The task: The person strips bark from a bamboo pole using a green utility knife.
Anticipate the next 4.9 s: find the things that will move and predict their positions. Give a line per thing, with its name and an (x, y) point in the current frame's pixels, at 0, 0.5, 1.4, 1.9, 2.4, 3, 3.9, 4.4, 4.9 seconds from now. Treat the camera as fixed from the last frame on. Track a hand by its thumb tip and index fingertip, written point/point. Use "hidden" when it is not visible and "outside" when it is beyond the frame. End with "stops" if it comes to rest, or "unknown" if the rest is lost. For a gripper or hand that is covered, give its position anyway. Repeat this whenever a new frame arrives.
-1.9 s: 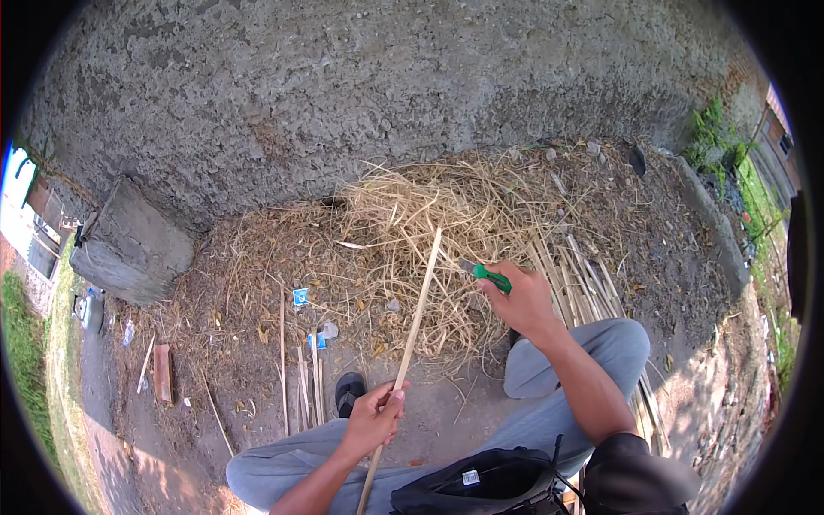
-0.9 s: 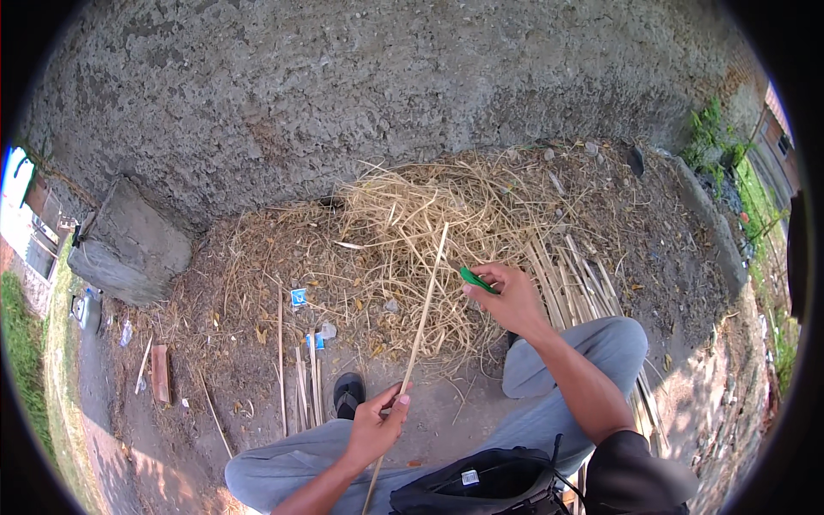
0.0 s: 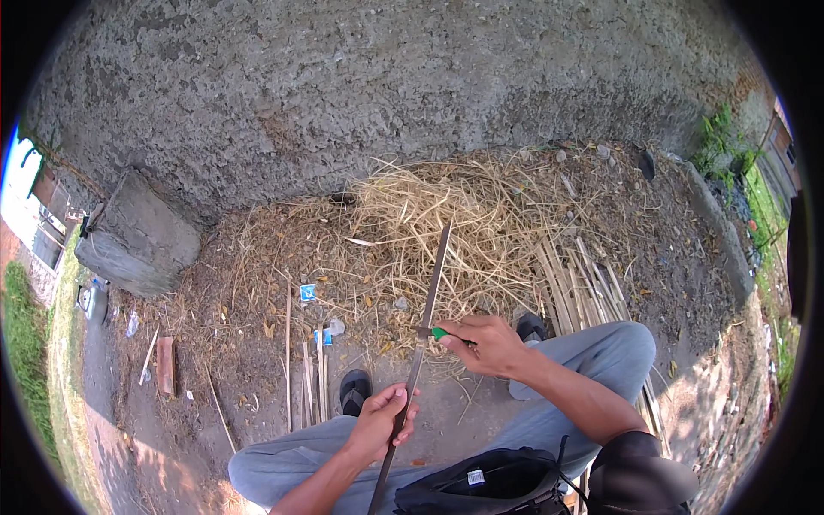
long flat bamboo strip with dark bark on one side: (418, 354) (417, 352) (437, 361) (455, 375) (403, 349) (413, 350) (407, 347) (413, 357) (415, 371)
green utility knife: (442, 333) (439, 341) (472, 284) (515, 250) (478, 314) (476, 294) (453, 319) (436, 341) (449, 320)
left hand: (403, 390)/(418, 392) (402, 389)/(416, 395) (412, 400)/(428, 407) (414, 425)/(430, 429) (382, 396)/(403, 397) (396, 392)/(413, 389) (394, 381)/(408, 390) (402, 385)/(418, 397) (402, 399)/(412, 414)
right hand: (445, 344)/(439, 327) (441, 351)/(441, 333) (462, 296)/(467, 283) (505, 253)/(507, 261) (467, 339)/(480, 332) (469, 298)/(472, 287) (449, 326)/(448, 310) (437, 352)/(437, 335) (445, 327)/(448, 312)

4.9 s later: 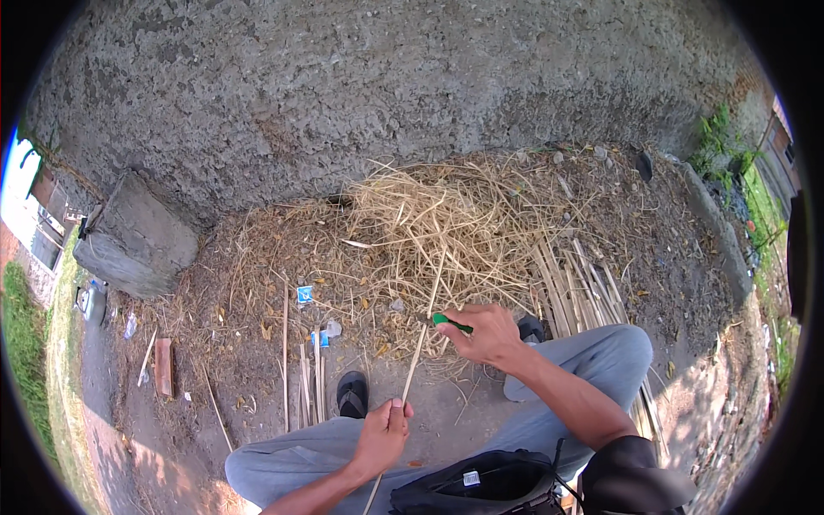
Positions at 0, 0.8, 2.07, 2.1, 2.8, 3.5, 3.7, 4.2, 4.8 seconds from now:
long flat bamboo strip with dark bark on one side: (411, 372) (399, 359) (429, 369) (427, 366) (421, 360) (411, 362) (415, 365) (428, 371) (414, 365)
green utility knife: (445, 322) (465, 288) (495, 270) (495, 271) (457, 324) (435, 352) (435, 348) (479, 280) (489, 261)
left hand: (398, 400)/(408, 415) (382, 393)/(392, 404) (405, 407)/(415, 424) (403, 405)/(414, 423) (400, 405)/(411, 410) (397, 399)/(411, 404) (401, 400)/(418, 410) (410, 404)/(427, 417) (397, 404)/(408, 406)
right hand: (441, 328)/(444, 313) (461, 293)/(464, 286) (484, 277)/(488, 268) (485, 277)/(487, 268) (452, 333)/(454, 314) (434, 363)/(433, 346) (435, 360)/(436, 343) (475, 285)/(480, 275) (481, 264)/(481, 260)

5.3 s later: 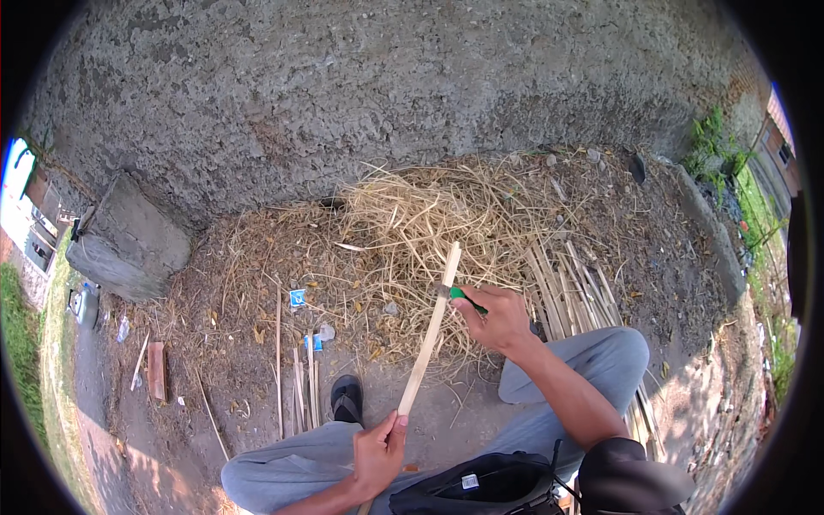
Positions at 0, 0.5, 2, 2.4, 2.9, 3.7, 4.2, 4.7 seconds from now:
long flat bamboo strip with dark bark on one side: (417, 372) (411, 377) (266, 355) (370, 135) (436, 156) (554, 189) (548, 189) (545, 177)
green utility knife: (461, 296) (462, 290) (432, 348) (468, 308) (495, 315) (520, 308) (516, 315) (501, 317)
left hand: (403, 421)/(406, 427) (397, 423)/(398, 430) (351, 358)/(346, 342) (408, 350)/(388, 326) (463, 388)/(466, 375) (420, 376)/(429, 377) (424, 374)/(430, 384) (360, 349)/(353, 340)
right hand: (461, 299)/(464, 286) (468, 285)/(472, 277) (434, 352)/(431, 339) (442, 314)/(450, 322) (456, 311)/(455, 318) (481, 300)/(483, 300) (478, 308)/(481, 307) (464, 314)/(475, 323)

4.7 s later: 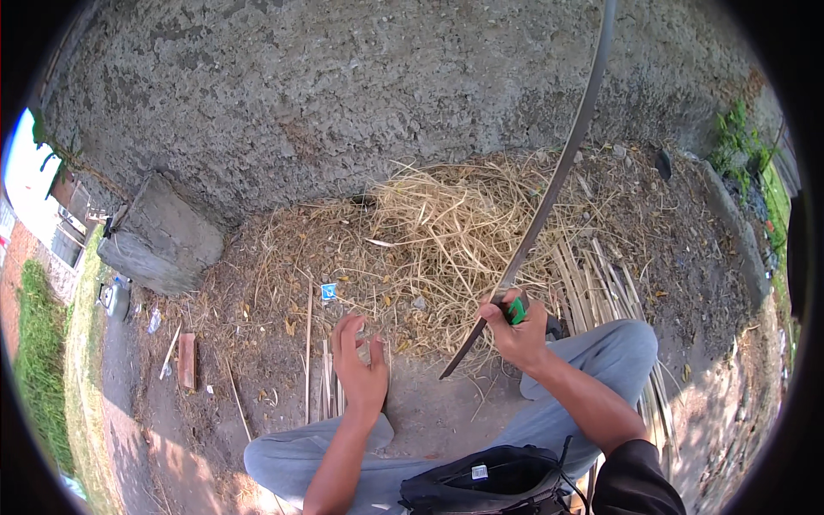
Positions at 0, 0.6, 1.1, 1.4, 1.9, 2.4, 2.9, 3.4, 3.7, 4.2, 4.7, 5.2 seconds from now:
long flat bamboo strip with dark bark on one side: (560, 175) (263, 338) (371, 330) (426, 346) (423, 356) (424, 358) (422, 366) (417, 352) (429, 359) (432, 361) (395, 363) (429, 367)
green utility knife: (516, 310) (449, 358) (497, 289) (466, 300) (457, 326) (451, 336) (451, 325) (536, 257) (474, 308) (472, 317) (505, 274) (473, 301)
left hand: (383, 338)/(377, 330) (358, 362)/(344, 341) (358, 381)/(357, 399) (406, 381)/(414, 391) (408, 386)/(412, 377) (407, 395)/(415, 386) (406, 403)/(415, 395) (388, 409)/(397, 400) (396, 405)/(405, 395) (397, 415)/(407, 408) (378, 402)/(385, 397) (405, 404)/(411, 399)
right hand: (481, 307)/(492, 316) (443, 362)/(447, 352) (483, 291)/(498, 298) (469, 307)/(473, 292) (456, 333)/(466, 329) (450, 343)/(459, 338) (449, 330)/(456, 323) (532, 257)/(534, 270) (473, 311)/(482, 313) (471, 321)/(480, 317) (502, 277)/(513, 278) (469, 311)/(479, 302)

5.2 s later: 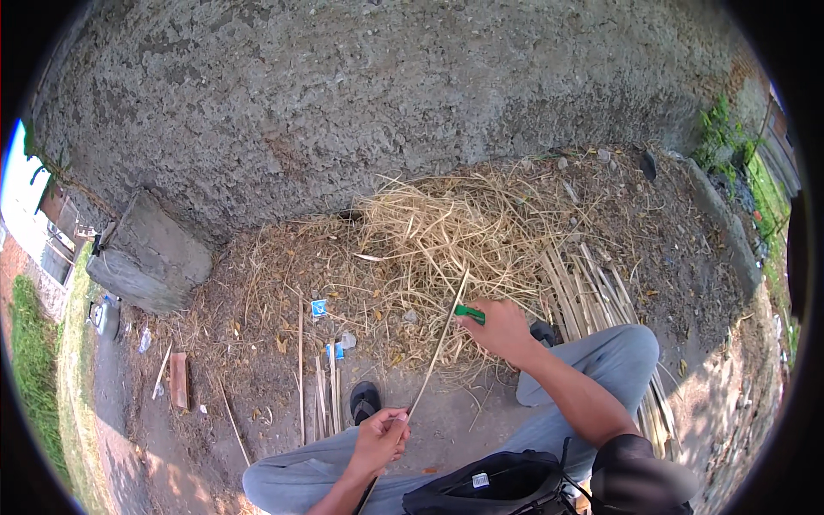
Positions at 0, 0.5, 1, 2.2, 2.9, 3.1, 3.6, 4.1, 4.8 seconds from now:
long flat bamboo strip with dark bark on one side: (426, 380) (407, 371) (450, 379) (443, 385) (439, 384) (439, 386) (437, 386) (432, 401) (446, 155)
green utility knife: (467, 312) (491, 306) (509, 275) (508, 292) (503, 294) (511, 283) (546, 271) (464, 360) (468, 325)
left hand: (405, 417)/(410, 412) (399, 414)/(395, 402) (429, 435)/(425, 418) (426, 433)/(422, 417) (423, 431)/(420, 418) (425, 433)/(420, 418) (425, 434)/(418, 417) (420, 434)/(413, 409) (419, 334)/(388, 302)
right hand: (464, 322)/(474, 313) (477, 311)/(479, 309) (492, 265)/(488, 274) (484, 283)/(487, 297) (485, 283)/(484, 297) (499, 272)/(500, 286) (520, 271)/(529, 277) (468, 355)/(457, 340) (439, 333)/(432, 341)

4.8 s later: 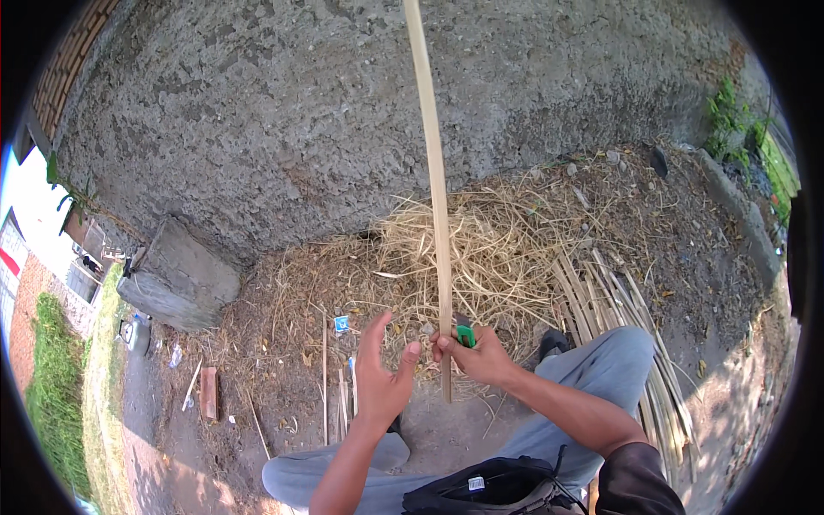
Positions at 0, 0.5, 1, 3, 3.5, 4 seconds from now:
long flat bamboo strip with dark bark on one side: (436, 180) (484, 187) (444, 225) (453, 256) (446, 260) (439, 266)
green utility knife: (465, 335) (476, 328) (494, 336) (443, 377) (442, 383) (441, 352)
left hand: (414, 343)/(388, 315) (462, 319)/(467, 310) (397, 383)/(405, 380) (424, 398)/(440, 401) (423, 406)/(432, 416) (418, 409)/(426, 419)
right hand: (437, 343)/(432, 350) (455, 333)/(455, 338) (459, 340)/(461, 324) (450, 386)/(453, 376) (447, 391)/(449, 385) (443, 355)/(450, 351)

